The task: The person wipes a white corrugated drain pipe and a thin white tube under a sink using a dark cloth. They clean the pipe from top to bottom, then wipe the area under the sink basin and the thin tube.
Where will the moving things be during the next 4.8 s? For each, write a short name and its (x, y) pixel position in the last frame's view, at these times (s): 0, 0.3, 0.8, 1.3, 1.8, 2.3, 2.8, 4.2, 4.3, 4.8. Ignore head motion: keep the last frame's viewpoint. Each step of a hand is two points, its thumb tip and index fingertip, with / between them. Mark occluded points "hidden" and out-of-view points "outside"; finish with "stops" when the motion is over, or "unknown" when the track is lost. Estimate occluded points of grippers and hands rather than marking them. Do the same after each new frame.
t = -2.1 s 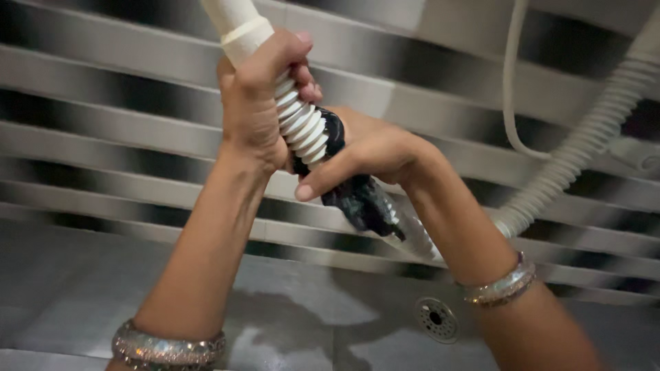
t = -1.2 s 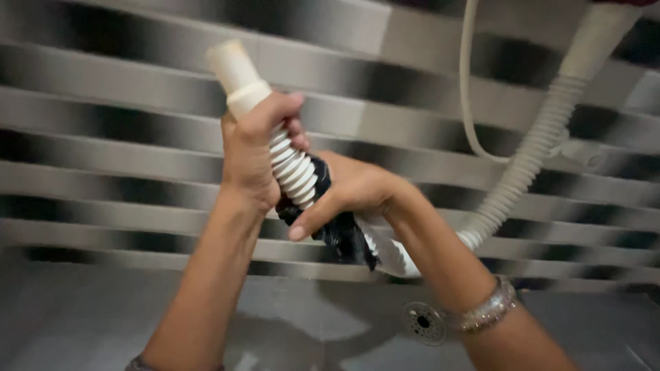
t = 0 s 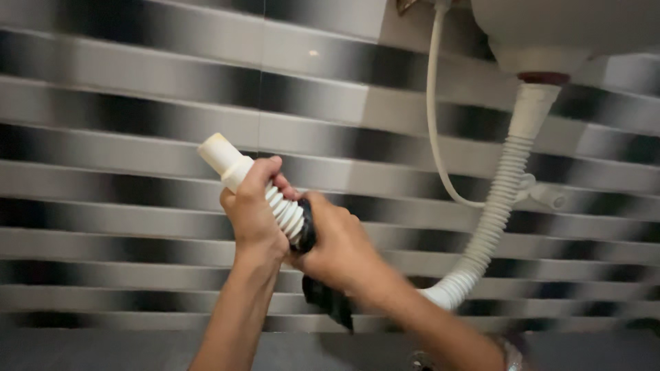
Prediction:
white corrugated drain pipe: (441, 296) (443, 304) (413, 310) (442, 307) (409, 305) (437, 302) (405, 298) (445, 308) (466, 296) (425, 311)
dark cloth: (318, 278) (306, 233) (342, 271) (297, 232) (342, 269) (299, 225) (336, 265) (307, 247) (337, 258) (294, 226)
left hand: (272, 159)/(271, 170) (278, 155)/(272, 165) (298, 162)/(291, 169) (271, 153)/(266, 162) (302, 158)/(295, 161) (273, 144)/(269, 152) (295, 149)/(289, 155) (277, 145)/(274, 156) (274, 133)/(273, 151) (290, 130)/(304, 139)
right hand: (287, 255)/(304, 209) (313, 236)/(313, 196) (307, 284)/(290, 248) (306, 231)/(312, 188) (308, 283)/(291, 246) (302, 229)/(310, 183) (301, 278)/(290, 238) (323, 266)/(298, 198) (339, 252)/(318, 188) (274, 254)/(305, 174)

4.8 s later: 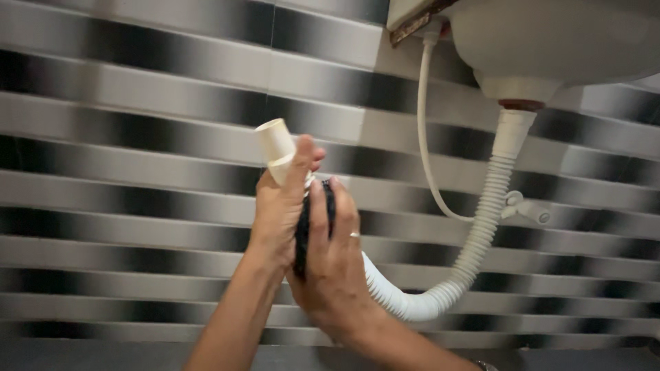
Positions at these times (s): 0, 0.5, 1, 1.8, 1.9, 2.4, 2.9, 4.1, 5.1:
white corrugated drain pipe: (423, 306) (432, 310) (443, 317) (447, 317) (454, 316) (461, 293) (474, 292) (465, 293) (404, 310)
dark cloth: (306, 229) (359, 261) (306, 219) (308, 205) (307, 205) (333, 270) (332, 269) (339, 268) (330, 215)
left hand: (305, 145)/(315, 153) (342, 170)/(350, 171) (307, 153)/(308, 163) (299, 148)/(304, 157) (297, 152)/(299, 162) (308, 162)/(308, 169) (305, 159)/(303, 170) (308, 174)/(311, 183) (305, 167)/(302, 175)
right hand: (286, 255)/(318, 182) (325, 271)/(305, 214) (314, 229)/(329, 171) (322, 227)/(330, 170) (314, 230)/(324, 170) (293, 258)/(289, 202) (306, 254)/(307, 190) (304, 268)/(298, 231) (303, 246)/(299, 213)

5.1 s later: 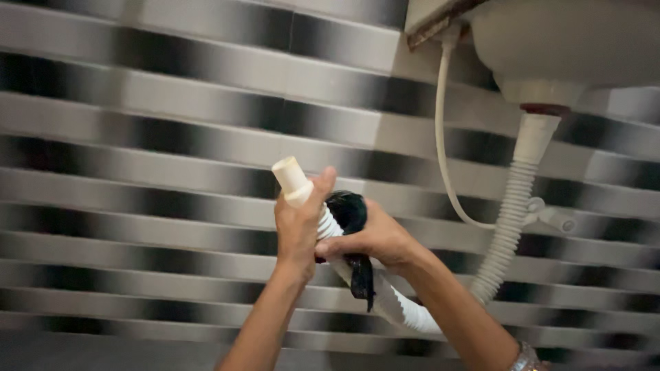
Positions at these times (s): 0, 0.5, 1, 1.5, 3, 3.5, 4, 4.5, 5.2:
white corrugated drain pipe: (425, 319) (425, 332) (481, 320) (472, 313) (461, 309) (466, 304) (466, 307) (461, 306) (416, 328)
dark cloth: (351, 222) (347, 198) (320, 204) (323, 206) (313, 222) (321, 221) (330, 222) (319, 224) (338, 190)
left hand: (326, 174)/(323, 182) (286, 185)/(331, 185) (283, 183)/(328, 187) (298, 176)/(322, 194) (293, 173)/(307, 188) (296, 166)/(306, 179) (311, 175)/(304, 167) (289, 162)/(311, 181) (308, 155)/(341, 185)
right hand: (324, 252)/(319, 220) (377, 156)/(332, 168) (318, 177)/(313, 160) (322, 179)/(323, 163) (324, 200)/(318, 185) (331, 183)/(325, 171) (335, 180)/(332, 167) (327, 181)/(323, 169) (345, 162)/(343, 148)

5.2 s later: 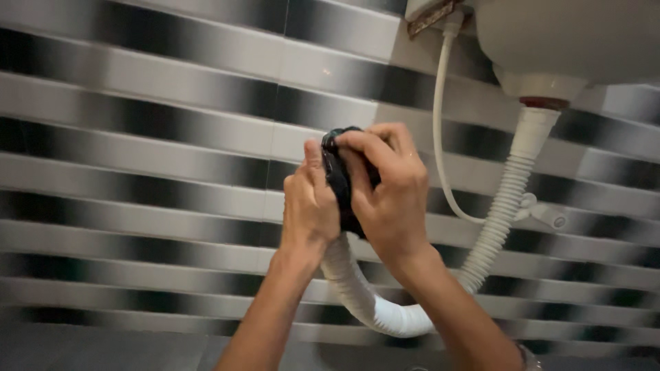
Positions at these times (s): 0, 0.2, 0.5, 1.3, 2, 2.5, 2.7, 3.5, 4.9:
white corrugated drain pipe: (415, 321) (459, 296) (469, 296) (439, 304) (432, 342) (437, 341) (434, 326) (434, 320) (413, 260)
dark cloth: (340, 180) (327, 233) (339, 205) (325, 227) (373, 178) (350, 210) (359, 200) (358, 144) (412, 216)
left hand: (308, 143)/(339, 176) (292, 138)/(322, 191) (290, 144)/(320, 187) (270, 136)/(318, 174) (322, 189)/(333, 190) (310, 200)/(321, 194) (331, 213)/(353, 212) (389, 203)/(386, 174) (386, 223)/(390, 212)
right hand: (348, 151)/(346, 137) (340, 194)/(335, 181) (344, 160)/(345, 149) (333, 192)/(338, 176) (390, 139)/(383, 135) (326, 196)/(323, 172) (334, 194)/(331, 164) (346, 189)/(333, 179) (424, 245)/(414, 218)

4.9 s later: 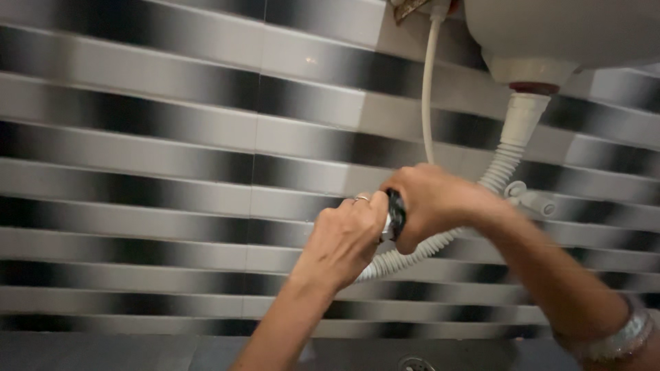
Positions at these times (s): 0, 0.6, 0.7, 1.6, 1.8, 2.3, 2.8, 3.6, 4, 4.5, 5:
white corrugated drain pipe: (397, 260) (414, 339) (386, 303) (409, 301) (415, 317) (412, 317) (414, 306) (445, 296) (432, 280) (435, 281) (445, 289)
dark cloth: (395, 214) (405, 176) (411, 170) (387, 157) (395, 135) (424, 125) (281, 219) (298, 206) (295, 240) (312, 266) (296, 220)
left hand: (369, 223)/(372, 211) (378, 240)/(372, 218) (368, 229)/(363, 206) (381, 205)/(358, 173) (388, 209)/(371, 183) (314, 201)/(306, 194) (245, 166)/(284, 178) (264, 158)/(289, 165) (238, 150)/(273, 166) (219, 161)/(255, 177) (253, 155)/(283, 172)
right hand: (408, 245)/(397, 216) (360, 204)/(359, 195) (364, 193)/(362, 187) (395, 165)/(390, 142) (407, 141)/(404, 132) (444, 114)/(438, 111) (288, 240)/(293, 198) (320, 208)/(295, 181) (312, 244)/(295, 223) (326, 266)/(299, 251) (318, 222)/(288, 199)

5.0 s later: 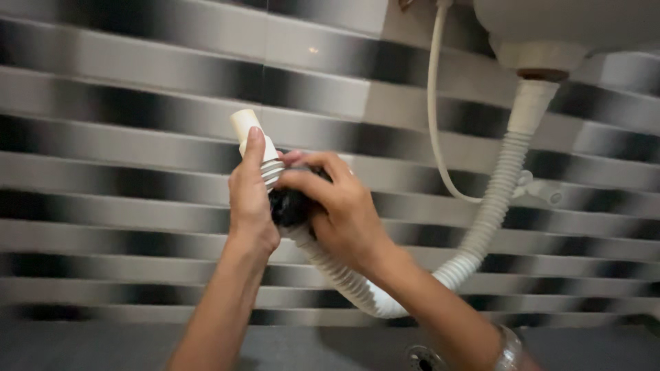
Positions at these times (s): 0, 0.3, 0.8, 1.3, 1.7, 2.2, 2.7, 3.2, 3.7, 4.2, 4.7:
white corrugated drain pipe: (449, 276) (447, 273) (434, 269) (437, 273) (452, 277) (448, 273) (434, 274) (430, 270) (441, 269) (384, 278) (426, 260)
dark cloth: (294, 201) (308, 226) (300, 229) (288, 211) (297, 179) (303, 221) (314, 250) (317, 249) (302, 214) (325, 180) (341, 224)
left hand: (249, 132)/(281, 151) (249, 133)/(279, 153) (240, 116)/(275, 134) (235, 119)/(270, 135) (258, 125)/(289, 135) (242, 109)/(281, 135) (261, 108)/(286, 126) (250, 101)/(284, 118) (260, 103)/(299, 131) (281, 122)/(279, 142) (263, 118)/(262, 137)
right hand: (317, 205)/(285, 179) (321, 228)/(294, 209) (309, 243)/(294, 218) (300, 227)/(281, 200) (310, 186)/(278, 163) (316, 233)/(290, 208) (322, 252)/(298, 237) (318, 260)/(304, 248) (320, 226)/(292, 214) (321, 186)/(311, 161) (336, 222)/(327, 205)

